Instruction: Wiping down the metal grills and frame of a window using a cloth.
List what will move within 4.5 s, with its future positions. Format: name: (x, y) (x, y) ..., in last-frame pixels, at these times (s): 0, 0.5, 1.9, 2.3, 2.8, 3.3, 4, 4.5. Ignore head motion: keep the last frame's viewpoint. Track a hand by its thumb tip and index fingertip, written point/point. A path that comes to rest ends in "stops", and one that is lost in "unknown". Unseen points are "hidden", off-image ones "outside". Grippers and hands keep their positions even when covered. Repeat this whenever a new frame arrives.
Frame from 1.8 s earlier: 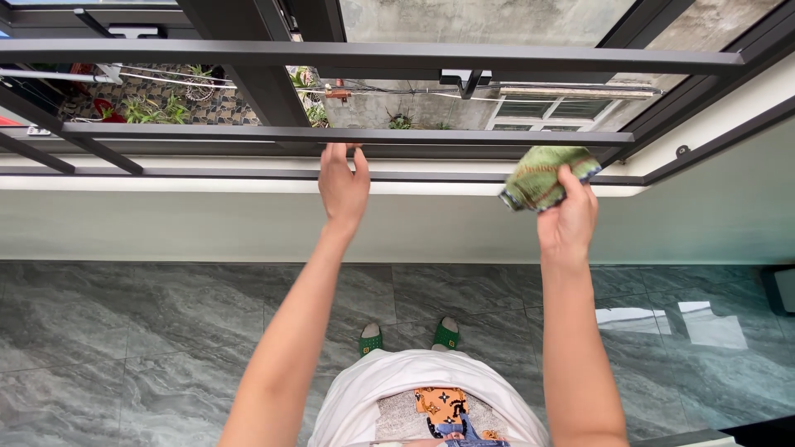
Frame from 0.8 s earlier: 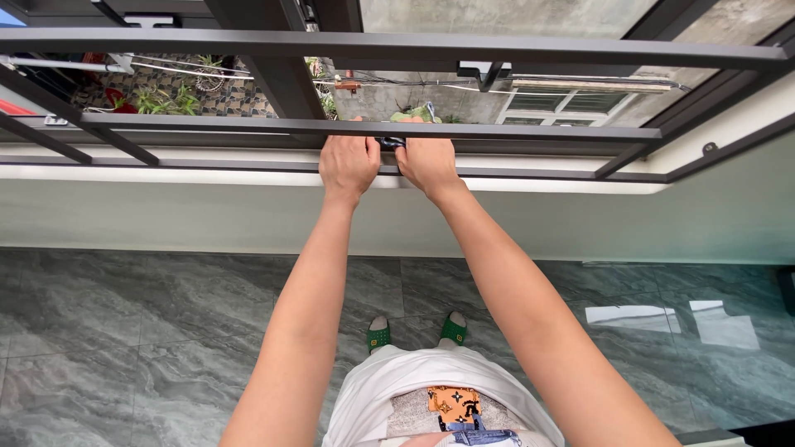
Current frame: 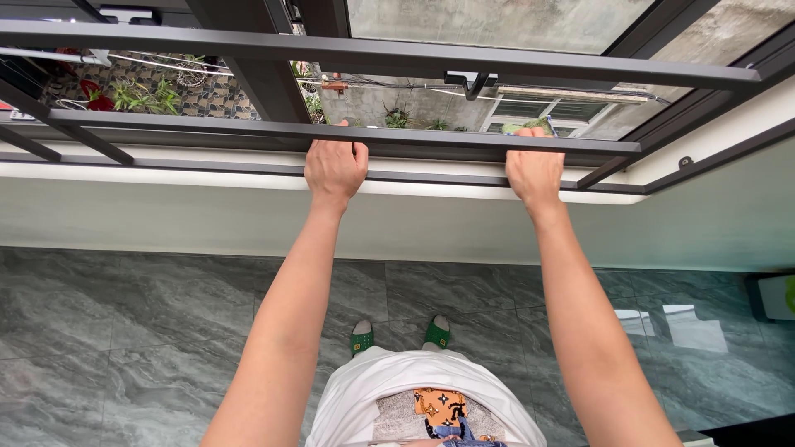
green patterned cloth: (527, 132) (404, 127) (429, 125) (402, 123) (510, 129) (521, 132) (398, 122) (516, 126)
right hand: (515, 142)/(514, 137) (382, 155)/(384, 149) (419, 139)/(421, 140) (385, 144)/(389, 141) (500, 146)/(500, 144) (515, 139)/(510, 136) (392, 143)/(392, 142) (505, 140)/(499, 140)

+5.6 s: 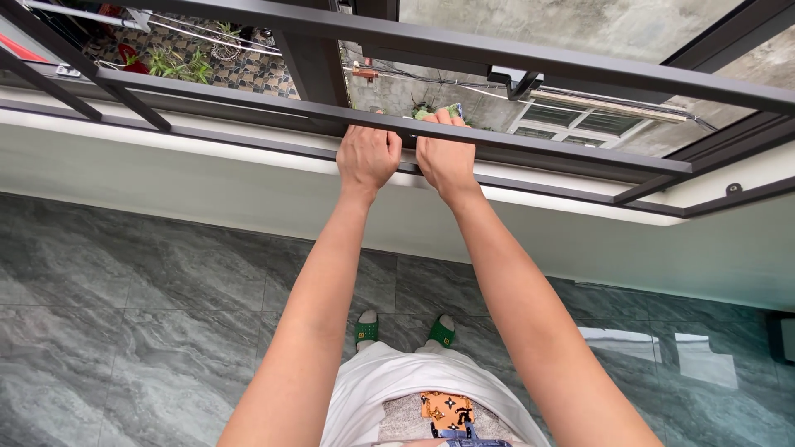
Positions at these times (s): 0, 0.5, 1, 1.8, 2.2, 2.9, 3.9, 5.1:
green patterned cloth: (439, 119) (553, 135) (566, 140) (446, 121) (574, 138) (467, 121) (417, 109) (441, 123)
right hand: (427, 134)/(429, 131) (545, 149)/(537, 150) (565, 150)/(556, 144) (438, 135)/(439, 136) (571, 150)/(564, 146) (465, 134)/(459, 138) (437, 121)/(420, 103) (425, 156)/(411, 128)

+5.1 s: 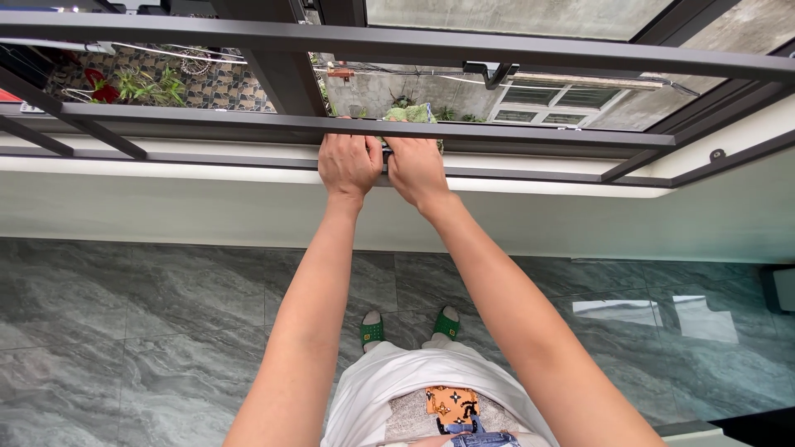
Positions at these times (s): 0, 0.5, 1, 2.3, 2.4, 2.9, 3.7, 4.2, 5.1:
green patterned cloth: (411, 119) (527, 122) (552, 123) (560, 120) (557, 118) (484, 116) (465, 119) (551, 117) (432, 114)
right hand: (399, 154)/(382, 128) (527, 153)/(513, 131) (544, 132)/(541, 131) (560, 131)/(551, 130) (559, 127)/(548, 126) (470, 130)/(467, 132) (464, 141)/(463, 140) (545, 132)/(541, 127) (405, 133)/(408, 131)

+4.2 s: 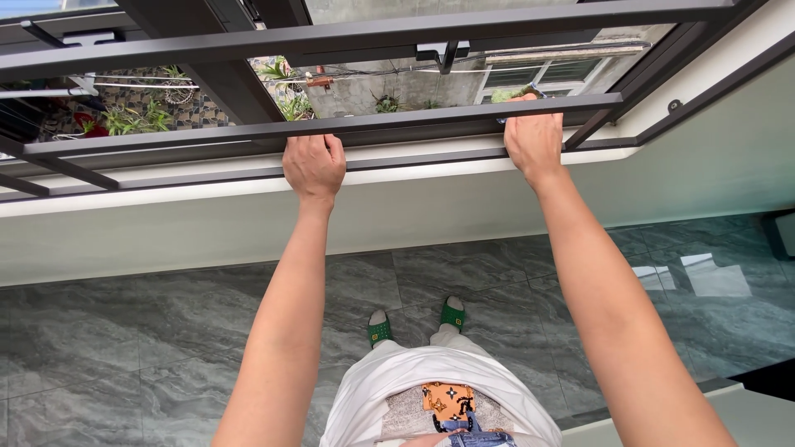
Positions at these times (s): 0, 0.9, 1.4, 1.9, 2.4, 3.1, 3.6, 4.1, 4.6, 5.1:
green patterned cloth: (517, 98) (396, 109) (393, 106) (506, 98) (434, 104) (381, 106) (517, 101) (522, 104) (395, 114) (401, 110)
left hand: (325, 138)/(323, 147) (327, 133)/(322, 131) (326, 136)/(322, 130) (324, 135)/(323, 128) (329, 138)/(327, 132) (331, 134)/(328, 129) (332, 140)/(327, 131) (332, 140)/(326, 133) (334, 138)/(326, 130) (326, 135)/(324, 140)
right hand: (514, 114)/(509, 109) (373, 131)/(375, 129) (392, 127)/(384, 125) (522, 111)/(504, 107) (445, 124)/(429, 118) (376, 127)/(380, 126) (509, 115)/(504, 118) (520, 117)/(514, 119) (381, 136)/(378, 134) (400, 136)/(399, 131)

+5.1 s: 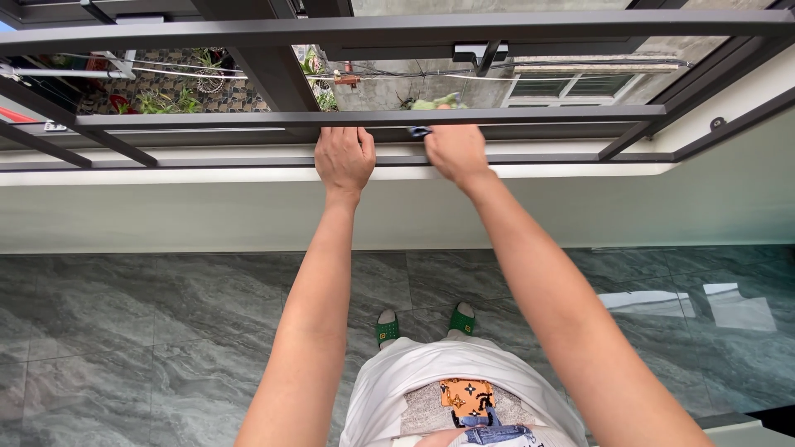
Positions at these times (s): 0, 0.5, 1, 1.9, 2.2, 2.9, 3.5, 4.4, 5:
green patterned cloth: (435, 109) (544, 100) (465, 108) (533, 108) (565, 106) (419, 112) (491, 103) (436, 107) (439, 105)
right hand: (432, 135)/(431, 131) (546, 118)/(538, 117) (461, 130)/(458, 126) (537, 142)/(515, 123) (559, 139)/(548, 119) (399, 139)/(397, 129) (484, 131)/(478, 123) (418, 136)/(410, 118) (422, 132)/(423, 117)

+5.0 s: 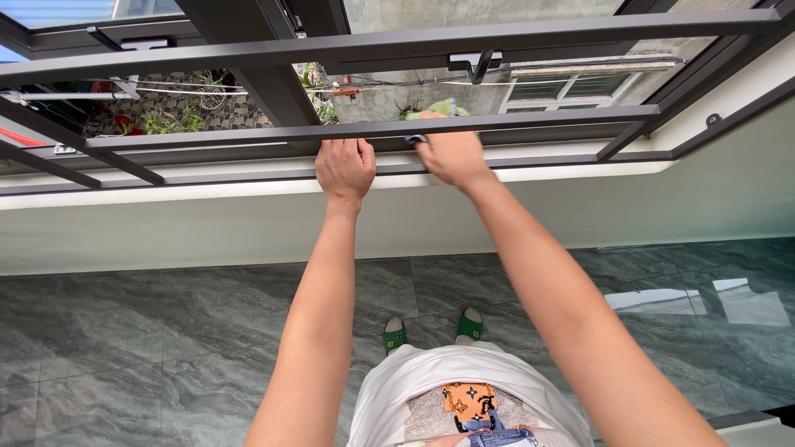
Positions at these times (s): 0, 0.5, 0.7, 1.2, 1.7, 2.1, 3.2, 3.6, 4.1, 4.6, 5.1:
green patterned cloth: (435, 117) (533, 106) (533, 105) (491, 112) (419, 118) (470, 106) (471, 108) (421, 120) (489, 105) (535, 97) (467, 109)
left hand: (358, 144)/(355, 152) (358, 142)/(355, 151) (357, 141)/(355, 150) (358, 140)/(355, 150) (359, 139)/(353, 145) (357, 138)/(354, 148) (358, 139)/(353, 140) (359, 141)/(353, 137) (356, 138)/(352, 146) (353, 135)/(351, 145) (349, 135)/(347, 152)
right hand: (419, 143)/(419, 129) (527, 133)/(527, 115) (526, 134)/(525, 114) (466, 145)/(469, 127) (383, 148)/(393, 124) (444, 130)/(456, 119) (432, 125)/(443, 130) (377, 141)/(390, 131) (460, 123)/(471, 123) (513, 116)/(520, 108) (447, 128)/(446, 117)

